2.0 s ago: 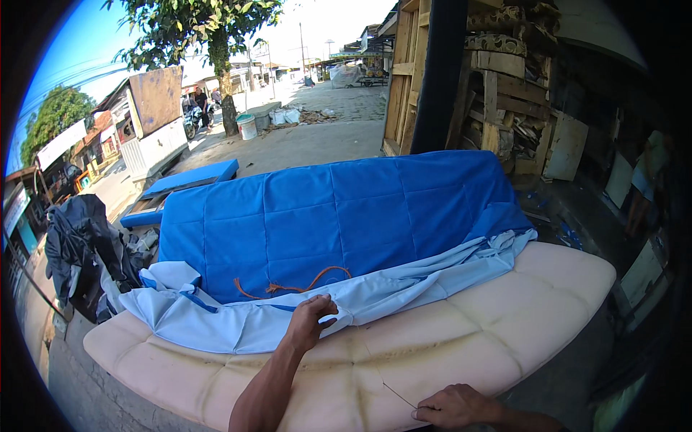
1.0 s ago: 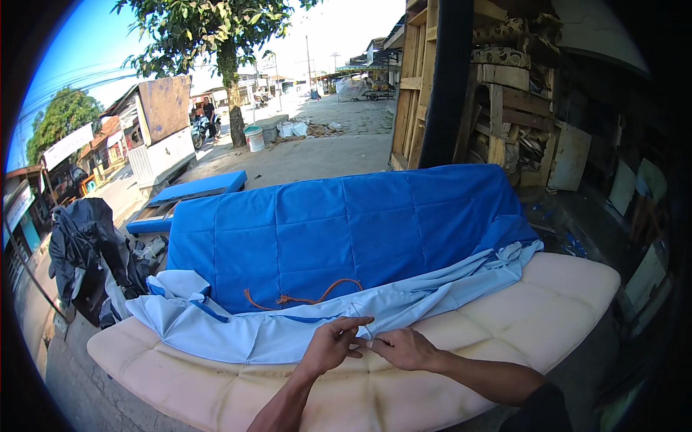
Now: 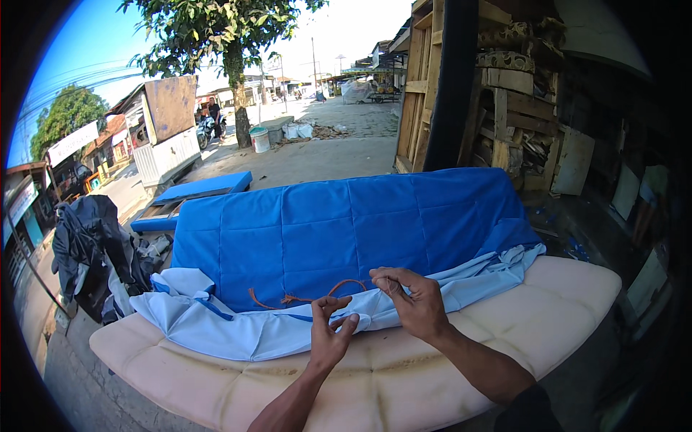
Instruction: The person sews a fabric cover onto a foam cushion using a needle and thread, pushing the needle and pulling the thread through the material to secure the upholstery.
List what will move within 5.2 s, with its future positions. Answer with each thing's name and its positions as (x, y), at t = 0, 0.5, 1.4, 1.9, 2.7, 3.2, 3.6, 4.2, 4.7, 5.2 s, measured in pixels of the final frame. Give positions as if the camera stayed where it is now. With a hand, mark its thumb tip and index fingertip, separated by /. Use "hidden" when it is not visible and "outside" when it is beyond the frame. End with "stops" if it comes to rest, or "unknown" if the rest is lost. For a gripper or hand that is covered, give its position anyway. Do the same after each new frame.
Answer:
long upholstery needle: (381, 278) (493, 253) (372, 360) (366, 351) (374, 387) (379, 408) (463, 366) (417, 298) (447, 393) (463, 357)
pale pink foam cushion: (378, 373) (378, 373) (378, 373) (378, 377) (369, 327) (372, 300) (386, 304) (479, 341) stops
light blue fabric cover: (357, 311) (349, 316) (347, 317) (428, 299) stops
thin orange thread: (365, 294) (523, 246) hidden hidden hidden (354, 394) (423, 377) (383, 382) hidden hidden
left hand: (358, 318)/(338, 303) (362, 345)/(368, 327) (360, 353)/(369, 337) (359, 421)/(362, 397) (341, 338)/(346, 314) (333, 300)/(336, 279) (342, 310)/(330, 318) (380, 401)/(383, 402) outside (358, 374)/(358, 369)
right hand: (376, 285)/(374, 280) (466, 276)/(444, 272) (371, 348)/(368, 345) (360, 341)/(360, 342) (388, 393)/(402, 386) (387, 415)/(382, 420) (470, 370)/(466, 370) (435, 315)/(435, 313) (463, 414)/(459, 420) (464, 389)/(457, 394)

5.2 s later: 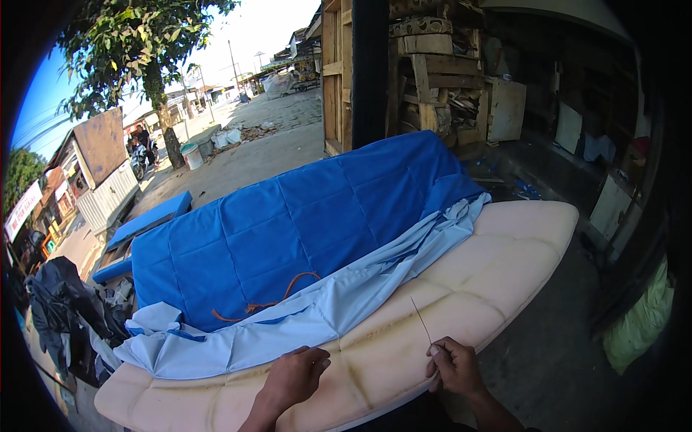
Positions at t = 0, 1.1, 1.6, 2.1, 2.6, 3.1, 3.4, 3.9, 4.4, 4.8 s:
long upholstery needle: (422, 321) (402, 335) (469, 260) (519, 182) hidden hidden hidden hidden hidden hidden
orange twine bundle: (272, 301) (272, 301) (292, 271) (455, 161) (499, 235) (373, 208) (255, 242) (261, 267) stops
left hand: (326, 363)/(325, 358) (294, 288)/(290, 274) (284, 266)/(282, 272) (420, 136)/(412, 137) (490, 191)/(485, 190) (357, 184)/(346, 184) (266, 206)/(244, 212) (351, 183)/(364, 186) (237, 253)/(246, 249) (207, 267)/(214, 260)
right hand: (434, 351)/(429, 357) (424, 365)/(421, 371) (409, 389)/(406, 393) (521, 208)/(513, 205) (493, 192)/(489, 181) (560, 174)/(559, 176) (579, 184)/(579, 184) (435, 193)/(435, 196) (454, 210)/(456, 211) (469, 204)/(470, 204)

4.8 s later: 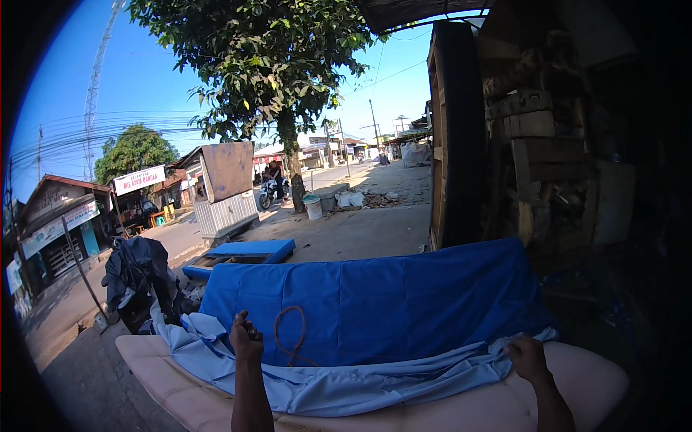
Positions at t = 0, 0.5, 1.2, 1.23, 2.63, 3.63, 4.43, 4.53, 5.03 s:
long upholstery needle: hidden hidden hidden hidden (454, 375) hidden (448, 396) (447, 397) hidden
thin orange thread: hidden hidden hidden hidden (413, 410) (418, 419) (425, 420) (428, 421) (440, 415)
left hand: (235, 313)/(243, 311) (452, 386)/(454, 386) (440, 392)/(444, 390) (438, 391)/(442, 389) (424, 376)/(430, 373) (441, 385)/(443, 374) (435, 376)/(438, 378) (435, 375)/(438, 377) (447, 394)/(444, 395)
right hand: (507, 350)/(510, 349) (460, 394)/(463, 393) (453, 391)/(456, 387) (455, 391)/(459, 386) (465, 387)/(466, 381) (456, 391)/(459, 386) (437, 400)/(438, 397) (438, 400)/(439, 396) (451, 384)/(448, 382)

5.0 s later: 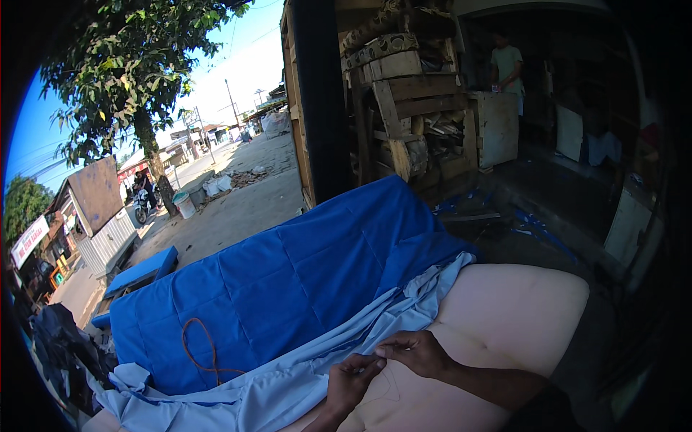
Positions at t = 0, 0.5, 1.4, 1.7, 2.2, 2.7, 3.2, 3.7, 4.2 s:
long upholstery needle: hidden hidden hidden (375, 341) (376, 342) (383, 351) (379, 358) stops
left hand: (382, 362)/(380, 363) (386, 365)/(382, 366) (365, 356)/(363, 355) (332, 344)/(326, 345) (342, 346)/(331, 342) (371, 363)/(375, 357) stops
right hand: (381, 352)/(376, 349) (383, 349)/(378, 347) (384, 354)/(382, 353) (398, 335)/(399, 336) (403, 336)/(405, 333) (390, 345)/(391, 342) (388, 347)/(386, 348) stops

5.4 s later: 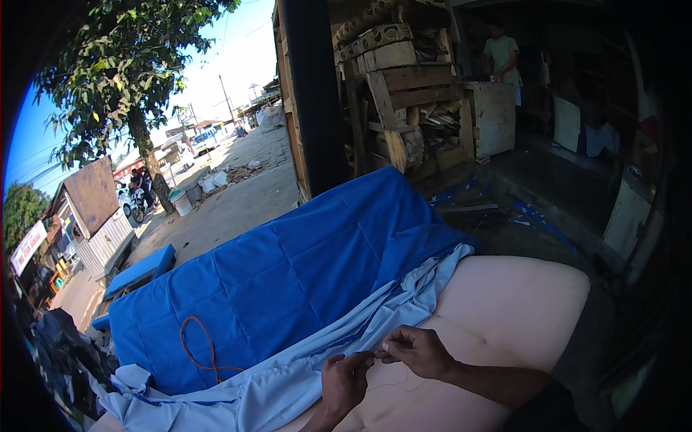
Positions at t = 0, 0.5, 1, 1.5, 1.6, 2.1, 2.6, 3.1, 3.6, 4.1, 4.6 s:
long upholstery needle: (378, 356) (378, 356) (378, 356) (378, 357) (378, 356) (379, 356) (399, 333) (355, 332) (360, 345) (347, 380) (346, 384)
light blue fabric cover: (306, 365) (306, 365) (306, 365) (306, 365) (306, 365) (306, 365) (306, 365) (306, 365) (294, 379) (295, 387) (289, 385)
thin orange thread: (398, 383) (398, 384) (399, 384) (399, 385) (399, 385) (398, 384) (389, 371) (354, 357) hidden hidden hidden
left hand: (369, 361)/(370, 358) (371, 360)/(371, 357) (368, 359)/(371, 356) (368, 360)/(369, 357) (369, 360)/(370, 357) (370, 359)/(370, 357) (358, 368)/(368, 360) (344, 344)/(345, 340) (341, 389)/(333, 386) (356, 408)/(354, 405) (357, 406)/(356, 402)
right hand: (386, 343)/(384, 347) (386, 343)/(384, 347) (387, 342)/(383, 346) (387, 344)/(383, 347) (387, 344)/(383, 347) (386, 342)/(382, 346) (414, 305)/(410, 312) (360, 317)/(358, 317) (364, 320)/(362, 325) (338, 352)/(342, 359) (330, 359)/(336, 365)

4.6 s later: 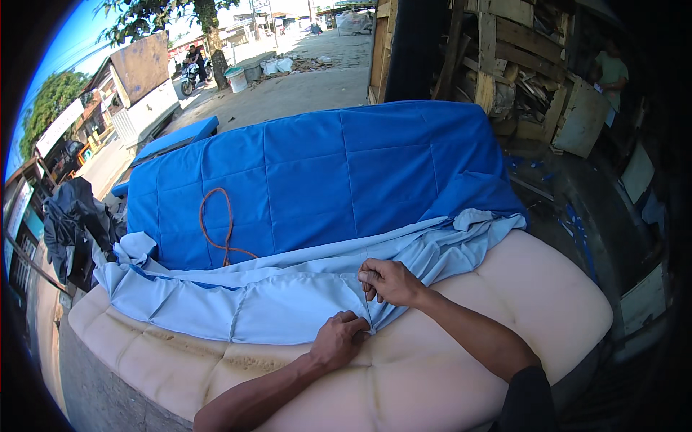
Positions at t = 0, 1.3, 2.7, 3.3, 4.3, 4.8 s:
long upholstery needle: (367, 308) (379, 337) (328, 409) (251, 400) (360, 314) (518, 276)
light blue fabric cover: (319, 294) (317, 295) (318, 295) (321, 294) (316, 292) (307, 277)
thin orange thread: hidden hidden (353, 383) (340, 383) (345, 338) (452, 295)
left hand: (365, 335)/(366, 331) (366, 332)/(369, 325) (337, 427)/(334, 419) (260, 406)/(276, 398) (326, 324)/(330, 312) (336, 315)/(341, 304)
right hand: (361, 274)/(364, 283) (360, 304)/(364, 312) (358, 298)/(365, 302) (369, 330)/(373, 324) (364, 320)/(358, 318) (524, 301)/(526, 303)

